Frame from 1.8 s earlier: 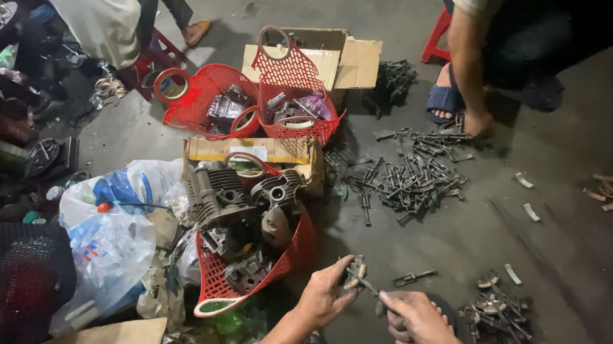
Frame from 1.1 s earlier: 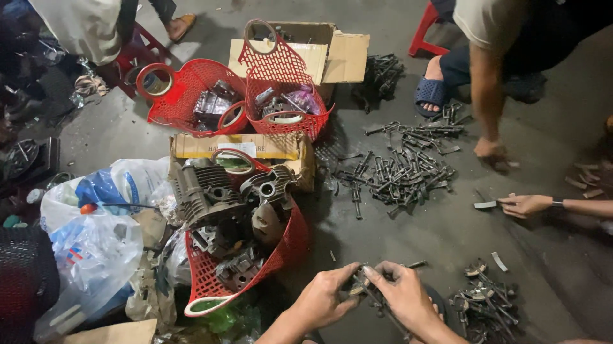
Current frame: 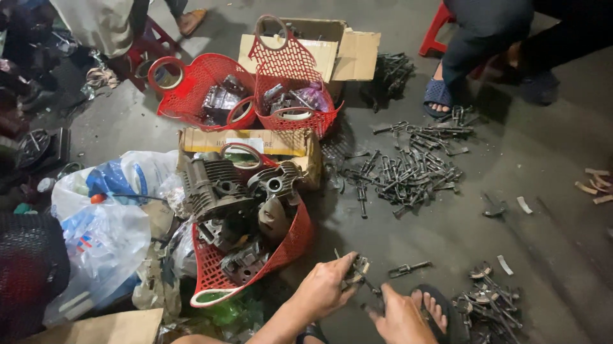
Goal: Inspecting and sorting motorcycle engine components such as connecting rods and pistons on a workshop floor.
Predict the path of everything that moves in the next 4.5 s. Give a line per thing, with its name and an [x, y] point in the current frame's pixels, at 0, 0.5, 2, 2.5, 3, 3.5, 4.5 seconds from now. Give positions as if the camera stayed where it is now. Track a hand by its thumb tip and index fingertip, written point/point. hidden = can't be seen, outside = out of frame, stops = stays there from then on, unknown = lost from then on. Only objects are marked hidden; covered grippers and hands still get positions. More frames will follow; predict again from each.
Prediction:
metal screw clamp with curved clutch shoe: [362, 276] [363, 278] [348, 256] [344, 245] [353, 257] [351, 255] [357, 260]
loop-ended metal screw clamp: [408, 269] [408, 269] [394, 266] [392, 242] [388, 255] [391, 251] [384, 268]
left hand: [352, 291]/[354, 254] [354, 291]/[357, 255] [348, 260]/[345, 242] [344, 255]/[343, 244] [355, 267]/[358, 259] [353, 266]/[352, 250] [349, 264]/[351, 236]
right hand: [373, 315]/[386, 289] [375, 319]/[382, 286] [398, 270]/[394, 254] [377, 256]/[390, 237] [367, 259]/[383, 240] [378, 241]/[385, 244] [394, 255]/[387, 271]

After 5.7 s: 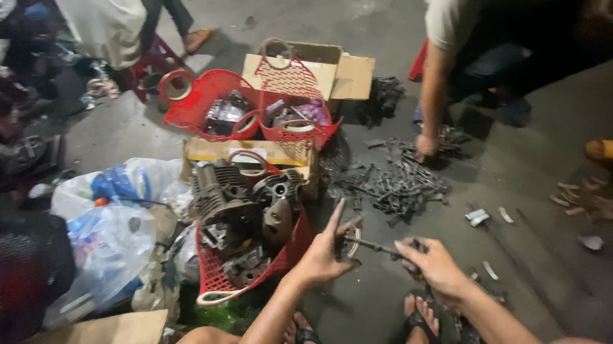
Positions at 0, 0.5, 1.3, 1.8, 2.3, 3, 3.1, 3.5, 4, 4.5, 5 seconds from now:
loop-ended metal screw clamp: [414, 256] hidden hidden [410, 232] [410, 223] stops
loop-ended metal screw clamp: [357, 202] [357, 202] [357, 202] [357, 202] [357, 205] [337, 236] [350, 236] [373, 232] [383, 230] stops
curved clutch shoe with pale face: [479, 219] [479, 219] [479, 219] [479, 219] [479, 219] [461, 228] [438, 231] [395, 236] [396, 234] [398, 230] [396, 229]
pale curved friction lining: [490, 270] [490, 270] [490, 270] [490, 270] [490, 270] [490, 270] [490, 270] [490, 270] [490, 270] [474, 264] [410, 239]
left hand: [355, 266]/[340, 197] [343, 281]/[346, 248] [338, 289]/[342, 267] [364, 226]/[370, 219] [350, 212]/[355, 202] [333, 230]/[330, 231] [339, 230]/[337, 231] [368, 230]/[367, 229] [383, 230]/[382, 227] stops
right hand: [399, 245]/[399, 255] [514, 281]/[531, 277] [462, 300]/[475, 294] [401, 268]/[404, 248] [482, 213]/[484, 203] [475, 237]/[475, 230] [451, 242]/[454, 232] [408, 246]/[409, 237] [407, 244]/[409, 236] [477, 269]/[491, 267] [414, 241]/[413, 247]

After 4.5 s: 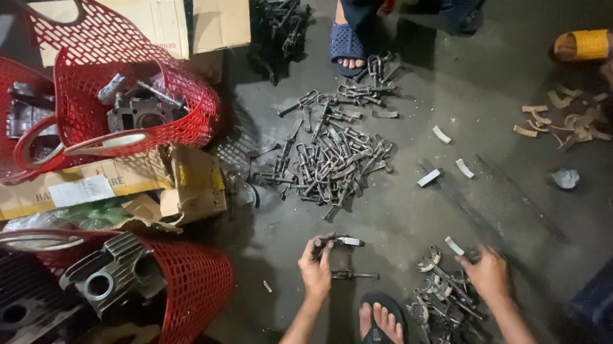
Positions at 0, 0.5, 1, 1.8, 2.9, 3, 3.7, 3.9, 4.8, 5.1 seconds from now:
loop-ended metal screw clamp: [333, 241] [331, 242] [332, 242] [336, 242] [338, 244] [339, 244] [351, 248] [349, 249] [333, 294] outside
curved clutch shoe with pale face: [350, 242] [347, 241] [346, 244] [349, 243] [348, 246] [348, 246] [346, 249] [346, 250] [306, 303] outside
pale curved friction lining: [454, 247] [369, 247] [349, 243] [351, 242] [351, 244] [351, 244] hidden hidden [312, 291] outside
dark curved metal backing strip: hidden hidden [377, 167] [377, 179] [353, 242] [352, 242] [350, 248] [349, 248] [316, 292] outside
left hand: [331, 244]/[327, 238] [329, 244]/[327, 239] [329, 246]/[326, 241] [330, 246]/[327, 240] [334, 247]/[331, 241] [334, 248]/[331, 241] [340, 259]/[339, 233] [355, 256]/[320, 229] [304, 308]/[296, 280] outside
right hand: [459, 256]/[476, 248] [374, 254]/[374, 259] [362, 244]/[355, 248] [372, 184]/[375, 181] [367, 251]/[361, 238] [366, 254]/[356, 236] [353, 254]/[347, 235] [353, 255]/[347, 242] [324, 297]/[329, 281] outside

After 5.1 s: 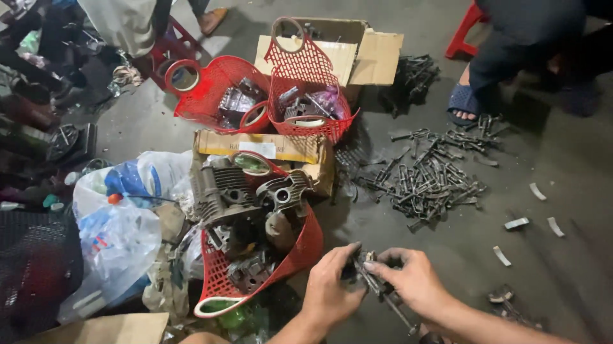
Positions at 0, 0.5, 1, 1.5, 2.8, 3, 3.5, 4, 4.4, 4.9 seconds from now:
loop-ended metal screw clamp: [378, 284] [358, 294] [360, 288] [356, 283] [343, 267] [342, 266] [342, 266] [341, 263] [343, 265] [346, 264]
curved clutch shoe with pale face: [363, 266] [349, 281] [352, 277] [348, 276] [330, 260] [328, 258] [328, 258] [328, 256] [331, 258] [330, 261]
pale curved friction lining: [370, 261] [356, 275] [359, 272] [355, 272] [337, 258] [335, 255] [335, 255] [334, 255] [337, 256] [336, 261]
dark curved metal backing strip: [373, 263] [359, 277] [362, 274] [358, 274] [340, 260] [338, 257] [338, 257] [337, 256] [340, 258] [339, 262]
left hand: [363, 282]/[357, 246] [346, 298]/[343, 264] [350, 295]/[348, 256] [347, 292]/[345, 258] [333, 278]/[328, 241] [332, 275]/[323, 238] [331, 279]/[324, 237] [331, 279]/[324, 238] [331, 281]/[325, 243] [337, 282]/[329, 242]
right hand: [370, 265]/[374, 268] [360, 282]/[363, 287] [362, 281]/[366, 281] [362, 283]/[363, 275] [364, 288]/[375, 274] [371, 283]/[375, 273] [372, 287]/[379, 274] [376, 268]/[377, 270] [368, 285]/[372, 271] [374, 276]/[370, 283]

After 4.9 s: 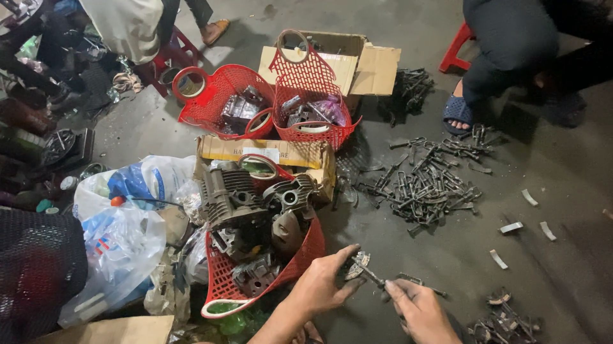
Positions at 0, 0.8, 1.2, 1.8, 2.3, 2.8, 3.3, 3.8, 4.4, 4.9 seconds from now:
loop-ended metal screw clamp: [367, 271] [378, 274] [371, 274] [381, 289] [385, 295] [385, 298] [387, 295] [389, 295] [384, 296] [374, 287]
curved clutch shoe with pale face: [355, 265] [362, 269] [359, 270] [370, 285] [375, 290] [375, 292] [375, 288] [376, 288] [375, 288] [364, 277]
pale curved friction lining: [361, 265] [364, 271] [365, 271] [376, 286] [381, 292] [381, 292] [382, 289] [383, 290] [381, 288] [370, 277]
dark curved metal backing strip: [364, 267] [367, 274] [367, 273] [379, 288] [383, 294] [383, 294] [384, 291] [385, 292] [383, 290] [373, 279]
left hand: [360, 285]/[355, 246] [347, 288]/[352, 265] [367, 294]/[357, 250] [368, 305]/[367, 268] [372, 312]/[374, 274] [372, 313]/[372, 273] [375, 305]/[376, 270] [372, 299]/[382, 275] [371, 309]/[372, 271] [362, 297]/[358, 259]
right hand: [391, 287]/[385, 294] [401, 288]/[397, 302] [393, 293]/[395, 291] [392, 280]/[390, 278] [387, 281]/[390, 288] [388, 278]/[385, 284] [389, 276]/[388, 284] [391, 277]/[389, 286] [385, 280]/[383, 286] [384, 313]/[398, 303]

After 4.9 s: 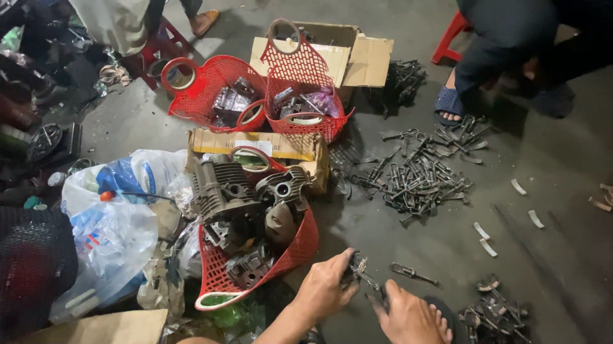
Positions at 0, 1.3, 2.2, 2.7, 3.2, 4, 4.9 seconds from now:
loop-ended metal screw clamp: [413, 273] [413, 273] [413, 265] [383, 284] [391, 278] [399, 273] [402, 268]
loop-ended metal screw clamp: [366, 277] [361, 270] [350, 259] [352, 276] [355, 274] [358, 267] [356, 256]
curved clutch shoe with pale face: [355, 268] [343, 260] [332, 256] [339, 273] [342, 272] [342, 261] [337, 255]
pale curved friction lining: [361, 268] [348, 259] [336, 255] [344, 272] [346, 270] [347, 261] [343, 255]
dark curved metal backing strip: [364, 269] [350, 261] [339, 256] [347, 273] [349, 271] [350, 262] [347, 256]
left hand: [354, 287]/[350, 250] [349, 273]/[340, 244] [340, 266]/[334, 248] [346, 286]/[354, 280] [352, 284]/[354, 273] [346, 269]/[342, 249] [339, 276]/[323, 211]
right hand: [376, 302]/[389, 292] [418, 256]/[424, 251] [397, 267]/[402, 254] [370, 282]/[387, 273] [384, 263]/[392, 265] [396, 261]/[391, 272] [387, 267]/[389, 272]

